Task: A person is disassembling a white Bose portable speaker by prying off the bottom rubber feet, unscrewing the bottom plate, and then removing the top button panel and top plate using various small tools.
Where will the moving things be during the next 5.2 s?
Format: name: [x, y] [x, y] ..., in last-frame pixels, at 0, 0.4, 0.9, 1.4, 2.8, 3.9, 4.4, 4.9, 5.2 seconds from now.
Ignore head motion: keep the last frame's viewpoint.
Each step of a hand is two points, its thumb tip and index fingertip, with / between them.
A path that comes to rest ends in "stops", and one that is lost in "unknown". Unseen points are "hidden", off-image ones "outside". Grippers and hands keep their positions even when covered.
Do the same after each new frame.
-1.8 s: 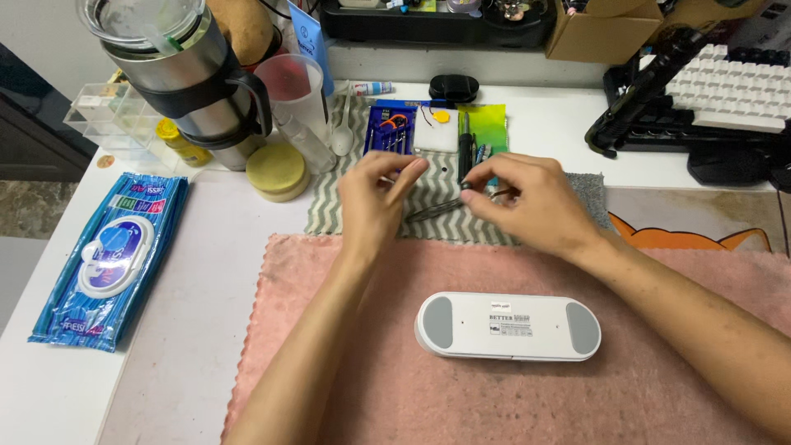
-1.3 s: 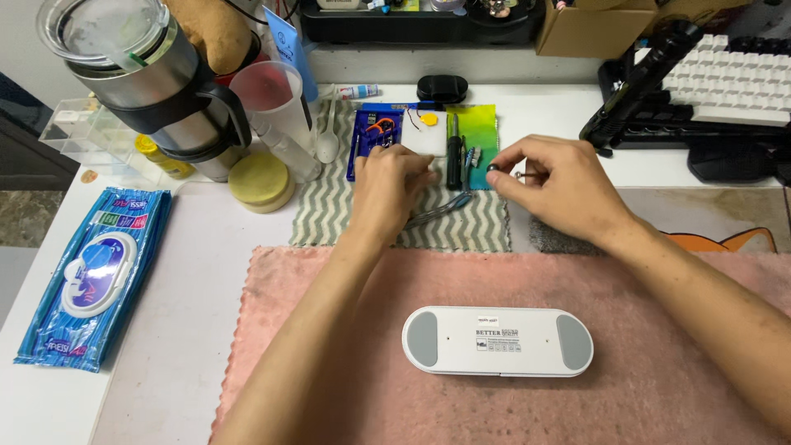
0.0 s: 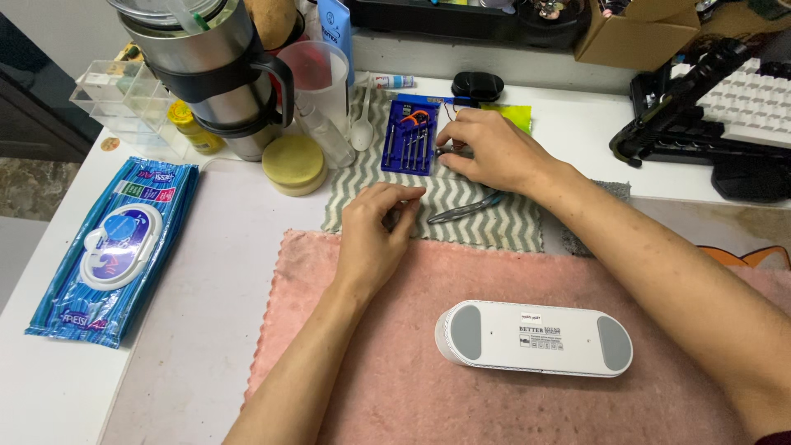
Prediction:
small silver precision screwdriver: [450, 150] [455, 150] [455, 150] [446, 155] [435, 197] [664, 242] [634, 329] [641, 338] [626, 336]
small black round cap: hidden [456, 157] [455, 158] hidden hidden [399, 194] stops
left hand: [415, 207]/[425, 193] [415, 205]/[426, 193] [415, 207]/[426, 195] [415, 209]/[426, 195] [430, 211]/[422, 196] [405, 203]/[405, 182] [513, 368]/[511, 313] [493, 366]/[502, 309] [501, 371]/[502, 320]
right hand: [444, 158]/[443, 147] [474, 151]/[469, 142] [463, 156]/[459, 152] [455, 161]/[453, 163] [427, 198]/[427, 203] [649, 248]/[621, 247] [627, 356]/[598, 305] [629, 362]/[609, 316] [611, 357]/[596, 329]

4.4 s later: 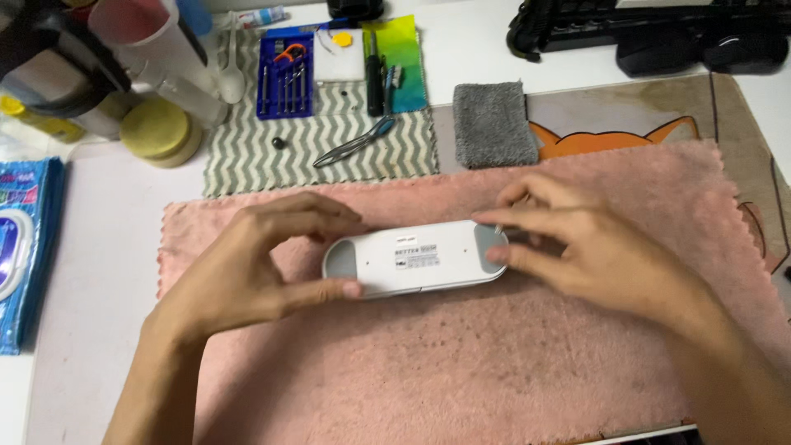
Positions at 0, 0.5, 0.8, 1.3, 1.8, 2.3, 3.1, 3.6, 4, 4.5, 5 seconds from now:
gray rubber foot: [491, 247] [491, 247] [491, 247] [491, 253] [502, 258] [522, 201] [530, 235] [518, 260] [556, 179] [529, 203] [419, 149]
gray rubber foot: [340, 261] [340, 261] [340, 261] [340, 261] [340, 261] [340, 261] [340, 261] [340, 261] [348, 267] [304, 264] [294, 206]
small silver precision screwdriver: [501, 231] [505, 239] [501, 240] [507, 241] [539, 250] [586, 203] [626, 270] [614, 290] [618, 250] [594, 244] [456, 129]
left hand: [361, 295]/[368, 241] [348, 297]/[358, 239] [351, 301]/[355, 250] [353, 306]/[357, 248] [353, 303]/[352, 255] [356, 303]/[347, 260] [353, 306]/[364, 240] [351, 301]/[356, 241] [348, 293]/[327, 293] [291, 285]/[273, 265] [279, 206]/[264, 177]
right hand: [502, 259]/[475, 215] [503, 265]/[482, 223] [494, 263]/[482, 239] [491, 251]/[495, 248] [510, 263]/[503, 239] [539, 221]/[546, 205] [549, 259]/[556, 257] [541, 276]/[539, 277] [559, 199]/[568, 207] [536, 191]/[549, 205] [403, 150]/[402, 124]

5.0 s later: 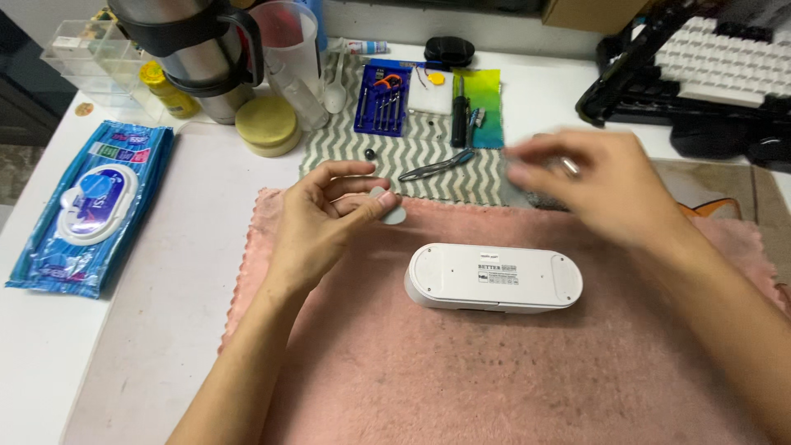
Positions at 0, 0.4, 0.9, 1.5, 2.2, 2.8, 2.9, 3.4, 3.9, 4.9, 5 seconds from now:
gray rubber foot: [519, 177] [443, 92] stops
gray rubber foot: [389, 206] [375, 199] [386, 196] [396, 195] [453, 80] [432, 87] stops
small silver precision screwdriver: [565, 164] [471, 64] [469, 72] [423, 152] [487, 53] [459, 60] [457, 61] [450, 69] [439, 65] [461, 70] [460, 71]
left hand: [391, 202]/[376, 175] [367, 182]/[373, 176] [373, 188]/[382, 173] [386, 193]/[367, 155] [389, 197]/[378, 179] [389, 196]/[381, 181] stops
right hand: [508, 175]/[505, 154] [436, 81]/[442, 72] [439, 92]/[447, 78] [387, 175]/[380, 164] [456, 68]/[458, 66] [433, 75]/[434, 71] [430, 76]/[432, 71] [431, 81]/[431, 77] [411, 71]/[421, 75] [440, 75]/[448, 84] [439, 77]/[446, 88]

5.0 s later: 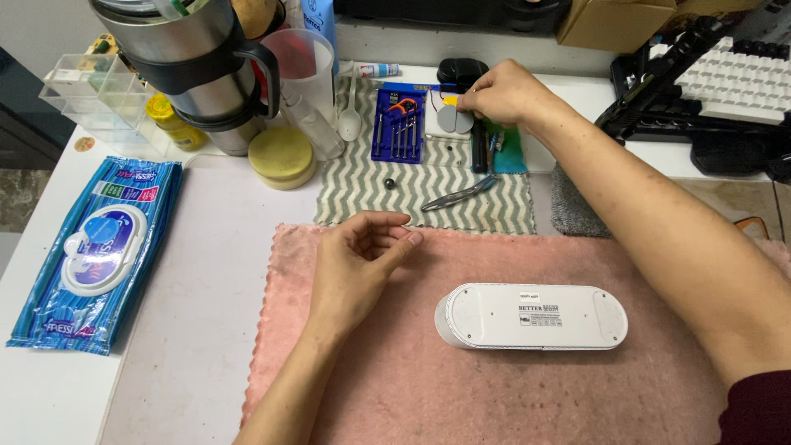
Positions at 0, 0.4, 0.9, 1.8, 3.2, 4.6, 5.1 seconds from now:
small silver precision screwdriver: [476, 95] [475, 92] [473, 96] [489, 106] [678, 277] [660, 288] [651, 282]
left hand: [419, 238]/[410, 222] [418, 237]/[411, 222] [420, 239]/[412, 223] [421, 240]/[413, 224] [507, 367]/[504, 287] stops
right hand: [454, 102]/[462, 113] [457, 100]/[458, 106] [452, 107]/[459, 102] [467, 127]/[470, 112] [673, 269]/[690, 256] [631, 280]/[649, 282] [640, 280]/[636, 260]

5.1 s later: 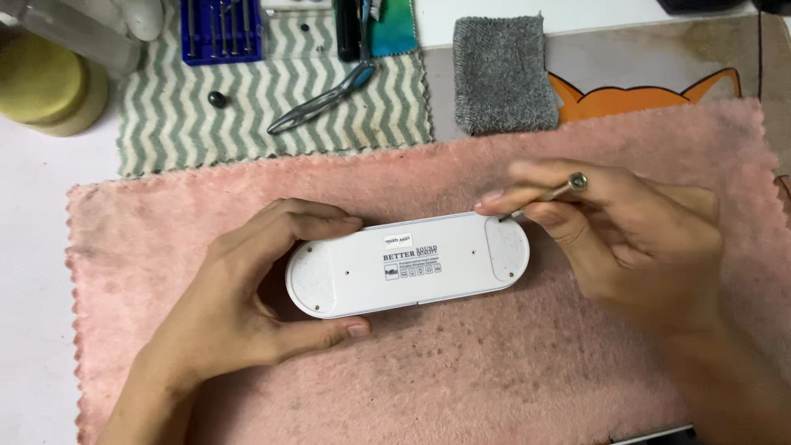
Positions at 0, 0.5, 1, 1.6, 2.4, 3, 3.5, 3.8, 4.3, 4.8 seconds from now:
small silver precision screwdriver: [541, 200] [542, 208] [537, 201] [542, 196] [532, 208] [528, 214] [533, 219] [586, 293] [562, 298] [556, 292]
left hand: [365, 335]/[355, 233] [365, 334]/[354, 234] [367, 331]/[355, 232] [365, 336]/[352, 246] [360, 336]/[347, 241] [387, 332]/[375, 236] [439, 323]/[423, 231] [482, 316]/[472, 222] [466, 312]/[471, 227] [460, 316]/[469, 229]
right hand: [526, 199]/[523, 169] [537, 190]/[587, 182] [527, 187]/[551, 173] [549, 184]/[556, 140] [527, 203]/[523, 165] [514, 200]/[539, 159] [546, 207]/[520, 150] [581, 290]/[594, 255] [545, 302]/[555, 264] [541, 293]/[551, 257]

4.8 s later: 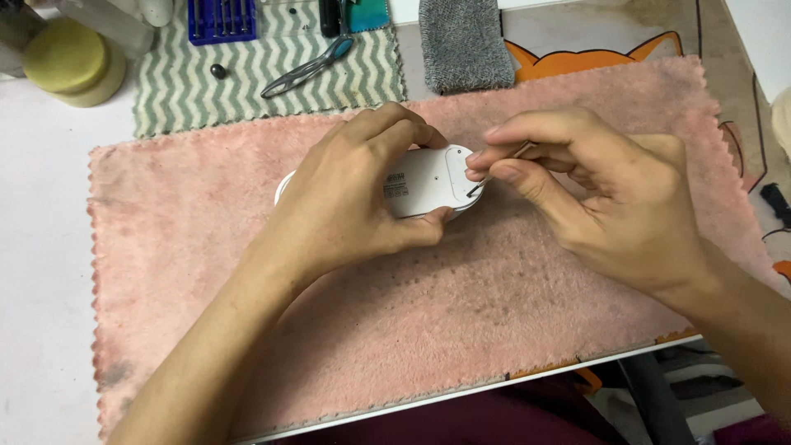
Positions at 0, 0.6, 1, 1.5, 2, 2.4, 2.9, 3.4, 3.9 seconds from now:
small silver precision screwdriver: [501, 168] [494, 170] [492, 173] [500, 170] [508, 176] [504, 179] [493, 189] stops
right hand: [490, 172]/[493, 137] [490, 171]/[489, 140] [483, 172]/[481, 143] [488, 178]/[504, 168] [490, 182]/[560, 186] [481, 181]/[562, 191] [482, 190]/[575, 217] [487, 211]/[514, 186] [501, 201]/[504, 190]

